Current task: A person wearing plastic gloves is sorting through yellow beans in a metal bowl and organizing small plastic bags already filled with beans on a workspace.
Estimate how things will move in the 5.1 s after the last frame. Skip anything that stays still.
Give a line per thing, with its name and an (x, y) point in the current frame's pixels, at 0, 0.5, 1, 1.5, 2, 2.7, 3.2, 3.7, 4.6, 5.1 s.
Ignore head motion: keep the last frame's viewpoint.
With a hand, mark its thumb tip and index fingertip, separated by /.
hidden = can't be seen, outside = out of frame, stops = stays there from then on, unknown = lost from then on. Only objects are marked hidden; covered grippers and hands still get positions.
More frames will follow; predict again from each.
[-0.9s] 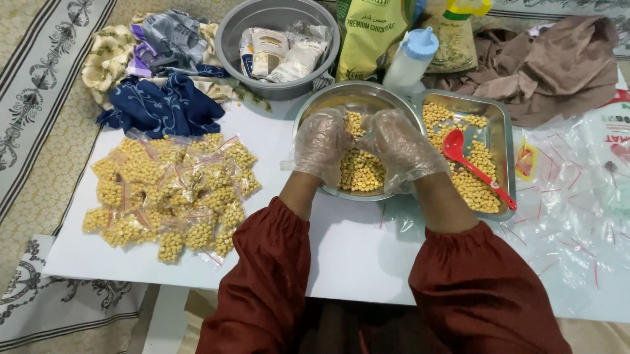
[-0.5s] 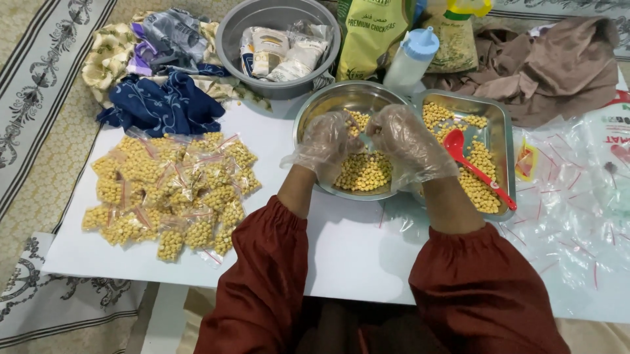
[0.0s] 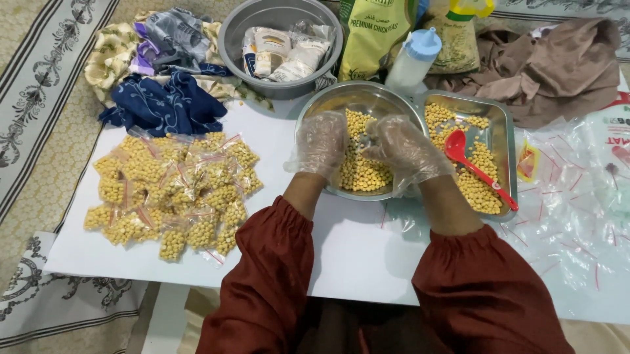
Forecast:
small clear zip bag of yellow beans: (354, 125) (355, 127) (357, 125) (370, 119) (370, 122) (366, 122) (365, 124) (365, 124) (368, 124) (374, 127)
left hand: (344, 135)/(340, 127) (367, 142)/(351, 126) (376, 137)/(365, 111) (376, 137)/(369, 121) (378, 120)/(372, 116) (370, 116)/(371, 115) (376, 118)/(376, 111) (370, 120)/(371, 120) (368, 114)/(370, 123) (367, 112)/(369, 119)
right hand: (365, 151)/(373, 136) (367, 114)/(364, 112) (363, 126)/(360, 127) (384, 120)/(382, 119) (379, 121)/(375, 113) (376, 122)/(371, 115) (377, 115)/(375, 94) (373, 121)/(366, 101) (371, 122)/(360, 109) (380, 114)/(377, 111)

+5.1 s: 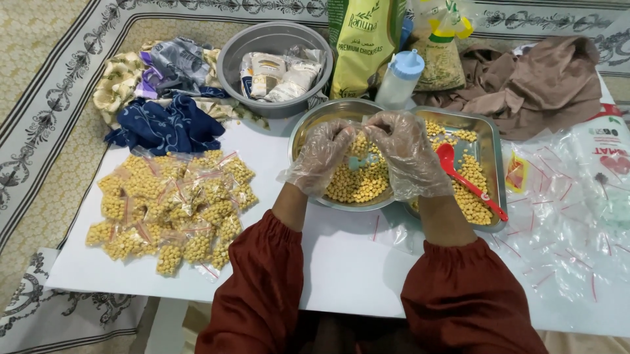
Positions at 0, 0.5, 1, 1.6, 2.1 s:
left hand: (355, 130)/(357, 136) (371, 141)/(364, 138) (361, 133)/(360, 137) (360, 131)/(361, 131) (357, 127)/(355, 128)

